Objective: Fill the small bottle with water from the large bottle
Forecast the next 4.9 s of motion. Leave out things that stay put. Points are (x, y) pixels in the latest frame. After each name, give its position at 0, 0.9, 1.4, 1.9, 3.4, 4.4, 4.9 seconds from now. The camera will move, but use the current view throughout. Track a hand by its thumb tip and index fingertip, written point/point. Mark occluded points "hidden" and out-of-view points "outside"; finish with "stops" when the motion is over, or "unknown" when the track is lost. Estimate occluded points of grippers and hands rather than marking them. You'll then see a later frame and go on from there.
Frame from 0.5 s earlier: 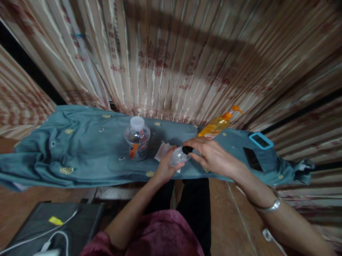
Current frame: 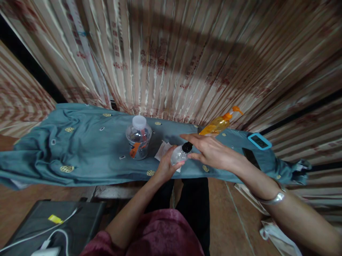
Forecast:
small clear bottle with pink label: (178, 155) (178, 156) (178, 156) (178, 156) (176, 147) (177, 148) (179, 149)
black bottle cap: (187, 147) (187, 147) (186, 148) (186, 147) (180, 138) (181, 140) (184, 138)
white tissue: (163, 151) (163, 151) (163, 151) (163, 151) (178, 157) (177, 151) (179, 146)
left hand: (184, 162)/(180, 146) (184, 162)/(180, 147) (184, 162)/(180, 147) (184, 162)/(179, 147) (180, 152)/(174, 140) (174, 159)/(173, 140) (180, 155)/(174, 141)
right hand: (187, 153)/(183, 142) (184, 150)/(189, 148) (186, 151)/(187, 147) (181, 150)/(187, 149) (184, 141)/(177, 141) (188, 150)/(186, 140) (187, 150)/(189, 138)

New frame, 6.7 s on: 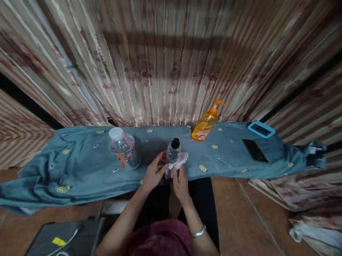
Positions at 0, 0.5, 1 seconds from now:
small clear bottle with pink label: (173, 154) (177, 153) (200, 141)
black bottle cap: (175, 143) (179, 140) (206, 130)
white tissue: (177, 164) (179, 174) (205, 160)
left hand: (167, 166)/(165, 152) (180, 160)/(174, 144) (205, 150)/(197, 135)
right hand: (175, 168)/(176, 161) (175, 171)/(188, 158) (198, 147)/(201, 147)

